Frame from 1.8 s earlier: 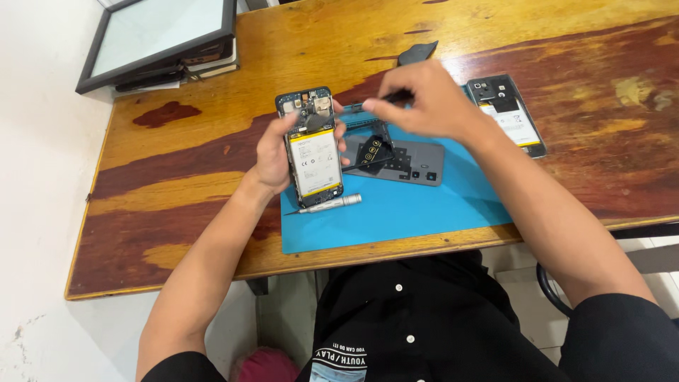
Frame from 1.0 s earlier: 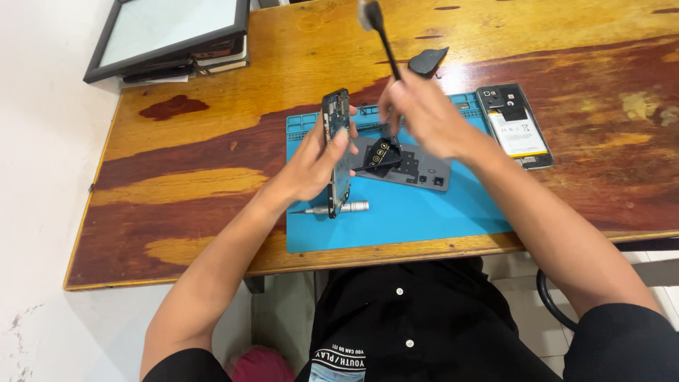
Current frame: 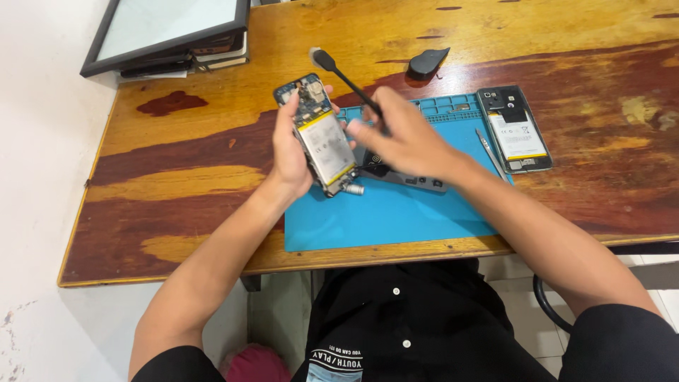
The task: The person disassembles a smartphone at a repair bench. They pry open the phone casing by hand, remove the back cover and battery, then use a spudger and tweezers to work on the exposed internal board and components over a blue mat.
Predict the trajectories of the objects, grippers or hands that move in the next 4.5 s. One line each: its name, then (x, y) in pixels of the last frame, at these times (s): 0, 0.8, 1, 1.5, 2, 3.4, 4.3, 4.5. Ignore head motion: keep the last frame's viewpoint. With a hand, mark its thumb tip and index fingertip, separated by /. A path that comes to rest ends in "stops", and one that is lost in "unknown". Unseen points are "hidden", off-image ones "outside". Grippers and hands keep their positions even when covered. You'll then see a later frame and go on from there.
opened smartphone body with white and yellow battery: (318, 136) (268, 110) (276, 114) (280, 115) (291, 118) (289, 117) (295, 119) (302, 130)
black long-handled brush: (353, 88) (359, 199) (375, 192) stops
flat metal spudger: (491, 155) (491, 155) (491, 155) (491, 155) (491, 155) (422, 104) (423, 92) (413, 88)
blue phone motherboard: (304, 98) (251, 72) (262, 76) (265, 80) (278, 83) (271, 82) (278, 81) (294, 91)
left hand: (290, 93)/(330, 87) (248, 72)/(283, 53) (259, 74)/(296, 59) (281, 90)/(300, 59) (292, 97)/(311, 68) (295, 82)/(306, 67) (281, 61)/(317, 71) (249, 67)/(333, 87)
right hand: (351, 131)/(373, 118) (369, 186)/(386, 170) (383, 157)/(393, 146) (420, 134)/(420, 121) (469, 128)/(482, 117) (417, 77)/(423, 76) (417, 99)/(424, 94) (400, 92)/(406, 89)

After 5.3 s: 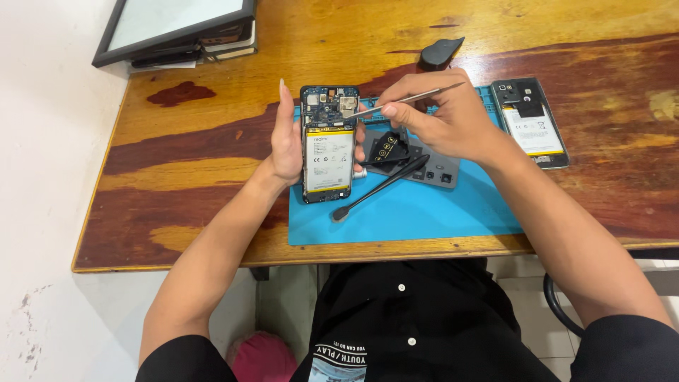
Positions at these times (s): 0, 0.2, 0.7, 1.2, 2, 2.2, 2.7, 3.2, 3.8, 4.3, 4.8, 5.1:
flat metal spudger: (404, 101) (403, 102) (400, 102) (398, 94) (389, 135) (385, 138) (412, 92) (409, 84) (402, 86) (403, 86) (399, 88) (404, 83)
left hand: (275, 85)/(367, 105) (277, 87)/(367, 106) (282, 91)/(370, 116) (287, 96)/(373, 118) (327, 106)/(368, 111) (328, 112)/(368, 108) (328, 122)/(366, 107) (329, 126)/(365, 112) (329, 127)/(364, 111) (328, 129)/(366, 119) (329, 127)/(364, 119) (335, 120)/(365, 115)
right hand: (382, 110)/(382, 108) (381, 113)/(378, 110) (380, 109)/(374, 111) (383, 88)/(388, 120) (373, 144)/(364, 131) (372, 147)/(363, 131) (393, 96)/(395, 105) (395, 87)/(396, 97) (393, 73)/(399, 102) (396, 77)/(396, 99) (389, 74)/(397, 106) (396, 76)/(397, 98)

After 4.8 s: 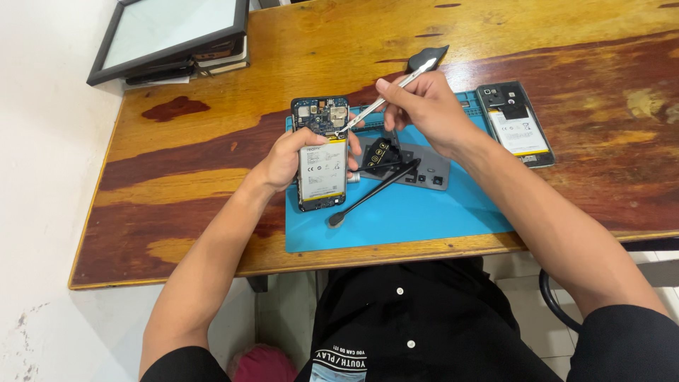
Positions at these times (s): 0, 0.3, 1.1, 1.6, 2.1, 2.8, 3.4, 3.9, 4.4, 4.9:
left hand: (322, 135)/(356, 126) (328, 128)/(357, 122) (339, 125)/(348, 125) (326, 111)/(347, 120) (325, 110)/(348, 123) (323, 107)/(350, 123) stops
right hand: (378, 82)/(388, 113) (385, 84)/(387, 105) (380, 102)/(385, 119) (373, 98)/(379, 118) (377, 93)/(381, 113) (380, 92)/(384, 110) (381, 90)/(383, 102) (380, 93)/(380, 105) (379, 84)/(385, 118) (380, 97)/(373, 107)

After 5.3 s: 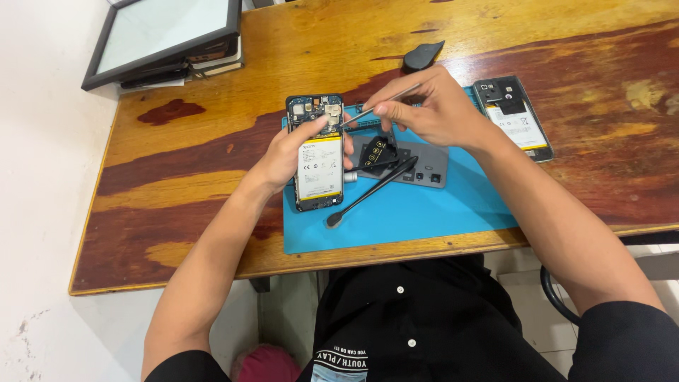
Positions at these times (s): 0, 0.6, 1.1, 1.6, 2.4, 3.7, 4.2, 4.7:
flat metal spudger: (386, 102) (389, 108) (384, 105) (408, 74) (408, 67) (384, 91) (384, 91) (396, 83)
left hand: (323, 115)/(350, 120) (332, 130)/(352, 121) (323, 114)/(355, 120) (333, 136)/(351, 123) (326, 120)/(356, 129) (335, 152)/(336, 83) (334, 151)/(337, 85) (336, 158)/(342, 89)
right hand: (375, 109)/(366, 108) (375, 117)/(373, 115) (378, 107)/(370, 104) (393, 71)/(394, 85) (398, 60)/(400, 94) (376, 98)/(366, 85) (376, 98)/(366, 85) (384, 86)/(370, 88)

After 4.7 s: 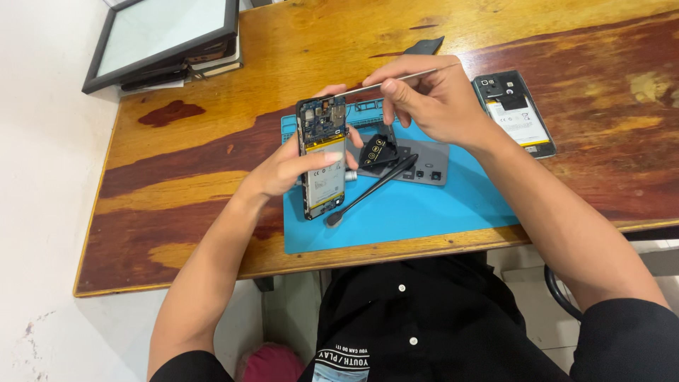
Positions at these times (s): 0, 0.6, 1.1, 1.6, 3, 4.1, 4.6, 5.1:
opened smartphone body with white and yellow battery: (323, 157) (320, 156) (321, 154) (318, 154) (261, 175) (283, 168) (290, 170) (294, 176)
flat metal spudger: (395, 81) (395, 79) (402, 73) (390, 100) (410, 105) (466, 74) (448, 79) (388, 138)
silver precision screwdriver: (350, 175) (350, 175) (350, 175) (350, 175) (350, 175) (433, 93) (431, 106) (447, 92)
blue phone motherboard: (324, 117) (327, 118) (326, 119) (329, 121) (397, 146) (388, 153) stops
left hand: (335, 157)/(341, 87) (302, 110)/(342, 88) (300, 109)/(337, 86) (304, 113)/(337, 88) (300, 80)/(305, 102) (304, 84)/(315, 98) (320, 97)/(314, 102) (323, 109)/(318, 111)
right hand: (383, 84)/(369, 86) (384, 79)/(371, 88) (393, 69)/(380, 81) (370, 98)/(365, 89) (401, 126)/(410, 126) (451, 92)/(458, 80) (430, 100)/(440, 78) (390, 168)/(389, 140)

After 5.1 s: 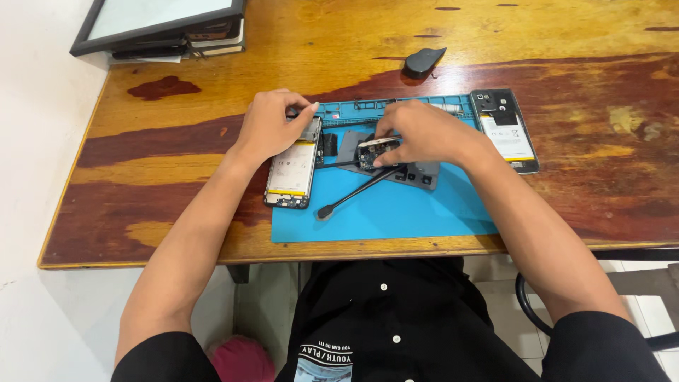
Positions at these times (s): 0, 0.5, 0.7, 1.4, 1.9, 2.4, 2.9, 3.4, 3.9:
opened smartphone body with white and yellow battery: (294, 161) (280, 167) stops
flat metal spudger: (382, 140) (381, 129) (390, 112) (412, 76) (425, 86) (437, 95) (413, 104) stops
silver precision screwdriver: (446, 107) (446, 107) (448, 111) (457, 123) (462, 130) (454, 148) stops
blue phone motherboard: (376, 155) (366, 138) (362, 120) (322, 84) (327, 91) (332, 98) stops
left hand: (322, 103)/(316, 104) (356, 147)/(346, 125) (366, 137)/(356, 132) (320, 89)/(312, 96) (325, 97)/(304, 111) (327, 104)/(307, 115) (329, 107)/(317, 113) stops
right hand: (380, 169)/(382, 141) (377, 146)/(385, 130) (373, 127)/(382, 116) (393, 79)/(395, 69) (452, 122)/(466, 115) (420, 105)/(434, 92) (405, 112)/(407, 102) (408, 111)/(404, 100) (406, 110)/(401, 97)

